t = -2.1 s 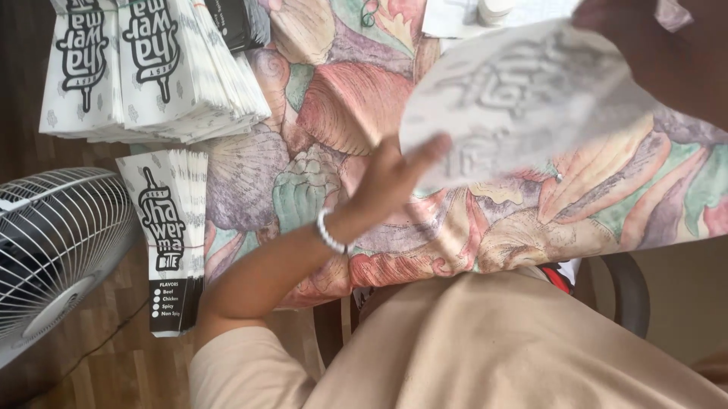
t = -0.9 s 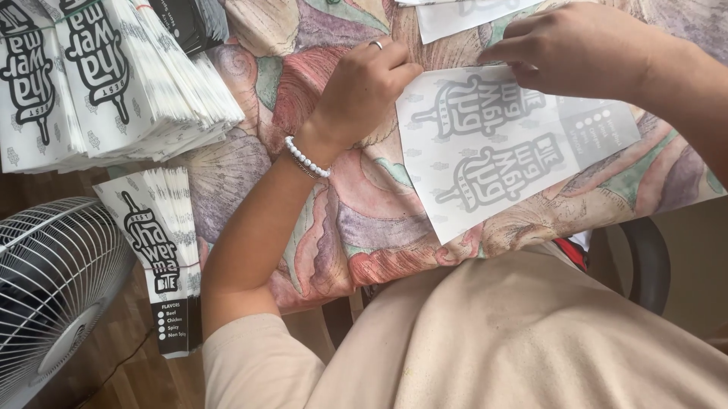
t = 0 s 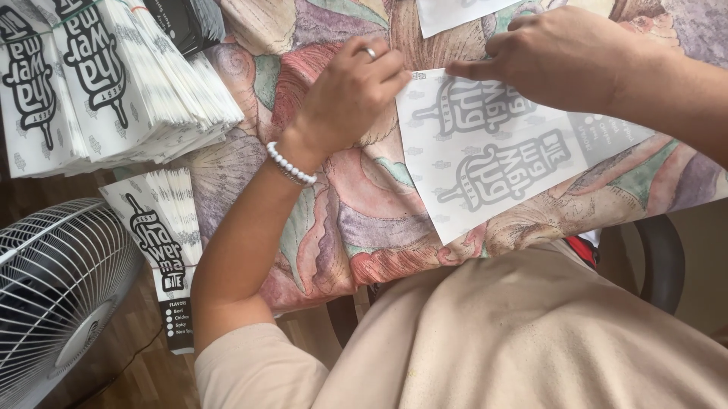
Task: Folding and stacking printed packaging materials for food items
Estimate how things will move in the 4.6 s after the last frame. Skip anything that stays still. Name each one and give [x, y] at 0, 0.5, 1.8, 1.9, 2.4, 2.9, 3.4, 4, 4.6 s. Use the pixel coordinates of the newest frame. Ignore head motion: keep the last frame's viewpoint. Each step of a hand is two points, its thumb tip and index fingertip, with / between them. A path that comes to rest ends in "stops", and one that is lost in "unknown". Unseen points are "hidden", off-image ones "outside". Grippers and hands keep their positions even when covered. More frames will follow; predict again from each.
left hand: [398, 78]/[405, 73] [420, 106]/[443, 69] [428, 99]/[471, 71] [430, 99]/[484, 67] [438, 104]/[486, 66] [440, 101]/[476, 61] [421, 87]/[465, 58] [412, 91]/[449, 69] [424, 73]/[437, 81]
right hand: [527, 55]/[451, 67] [535, 62]/[470, 69] [606, 57]/[516, 62] [602, 57]/[515, 61] [639, 58]/[589, 53] [516, 100]/[503, 72] [571, 89]/[550, 77] [602, 71]/[588, 64] [624, 71]/[610, 60]

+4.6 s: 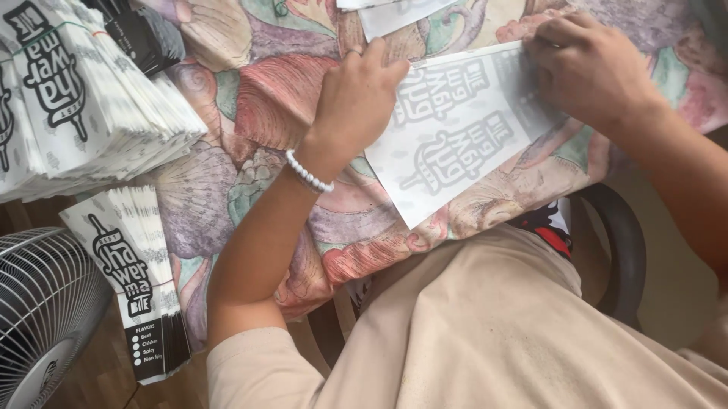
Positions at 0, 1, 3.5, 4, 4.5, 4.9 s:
printed shawarma paper wrapper: [461, 127] [504, 19] [498, 78] [490, 82] [485, 83] [487, 89]
left hand: [374, 74]/[387, 81] [433, 40]/[427, 47] [385, 87]/[384, 75] [378, 87]/[382, 77] [376, 87]/[382, 80] [386, 95]/[391, 90]
right hand: [545, 58]/[532, 51] [545, 34]/outside unknown

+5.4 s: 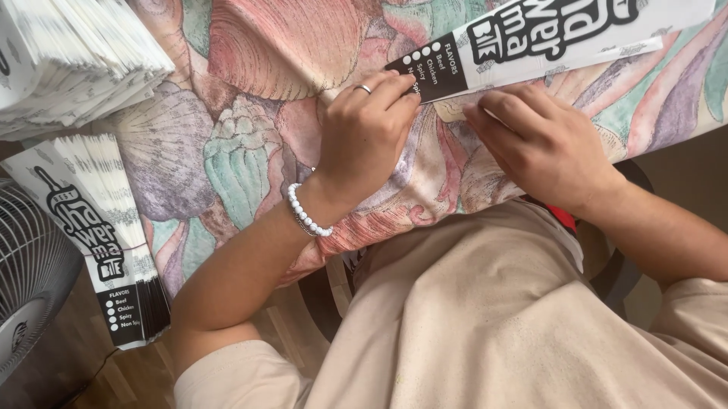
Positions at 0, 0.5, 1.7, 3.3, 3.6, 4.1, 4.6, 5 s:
printed shawarma paper wrapper: [540, 36] [527, 40] [524, 43] [515, 43] [520, 41] [560, 10] [538, 27] [544, 30]
left hand: [415, 98]/[418, 95] [406, 96]/[413, 100] [407, 96]/[416, 99] [402, 111]/[465, 88] [401, 102]/[443, 82] [395, 107]/[444, 84] [396, 105]/[454, 81] [417, 76]/[434, 66]
right hand: [475, 116]/[472, 106] [476, 87]/[461, 90] [549, 67]/[529, 72] [587, 30]/[573, 41] [596, 69]/[575, 71] [491, 49]/[453, 24] [620, 3]/outside [593, 80]/[574, 68]

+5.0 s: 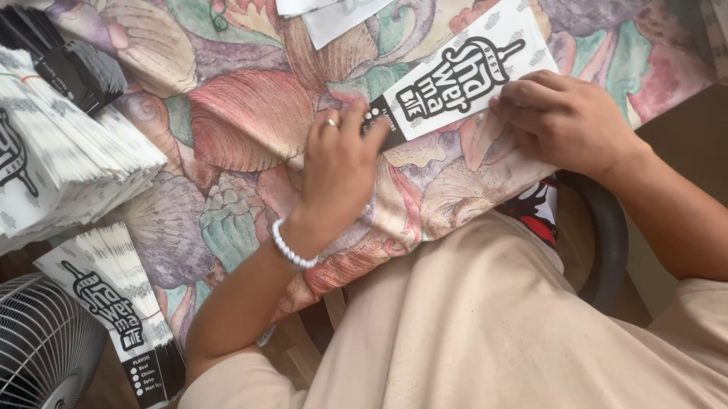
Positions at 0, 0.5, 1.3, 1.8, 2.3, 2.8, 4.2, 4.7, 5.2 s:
printed shawarma paper wrapper: [461, 82] [546, 72] [565, 40] hidden hidden hidden hidden hidden hidden
left hand: [366, 134]/[378, 123] [420, 91]/[415, 90] [397, 74]/[379, 95] outside outside [315, 2]/outside outside outside outside
right hand: [514, 112]/[496, 105] [437, 99]/[442, 39] [608, 42]/[642, 39] outside [347, 2]/[348, 3] outside outside outside [410, 5]/[374, 32]

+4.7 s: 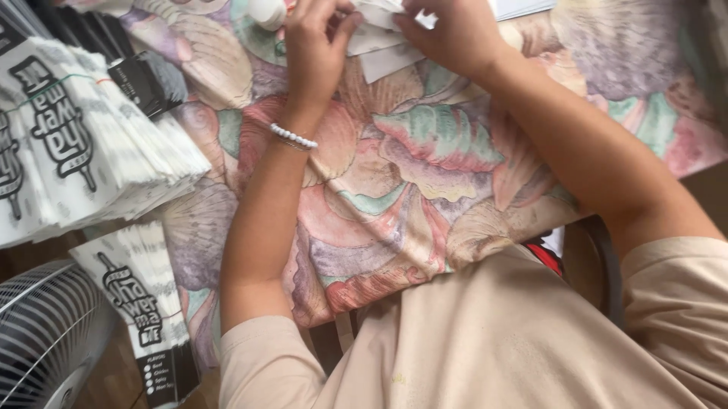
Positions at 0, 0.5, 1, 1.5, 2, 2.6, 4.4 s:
printed shawarma paper wrapper sheets: [387, 14] [404, 37] [446, 118] [467, 107] [464, 106] [504, 114] [482, 201]
left hand: [366, 13]/[355, 17] [270, 21]/[343, 6] [382, 124]/[380, 111] [388, 132]/[382, 102] [390, 123]/[389, 103] [414, 146]/[417, 136] [381, 193]/[360, 134]
right hand: [398, 21]/[405, 21] [464, 67]/[427, 85] [555, 105]/[623, 26] [564, 104]/[591, 66] [565, 99]/[597, 66] [578, 120]/[611, 81] [487, 104]/[490, 103]

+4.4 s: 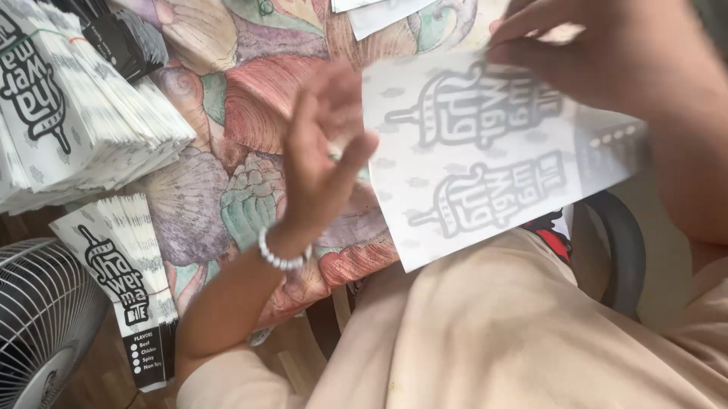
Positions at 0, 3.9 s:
left hand: [381, 131]/[357, 71] [362, 135]/[323, 67]
right hand: [494, 44]/[497, 44] [485, 44]/[477, 55]

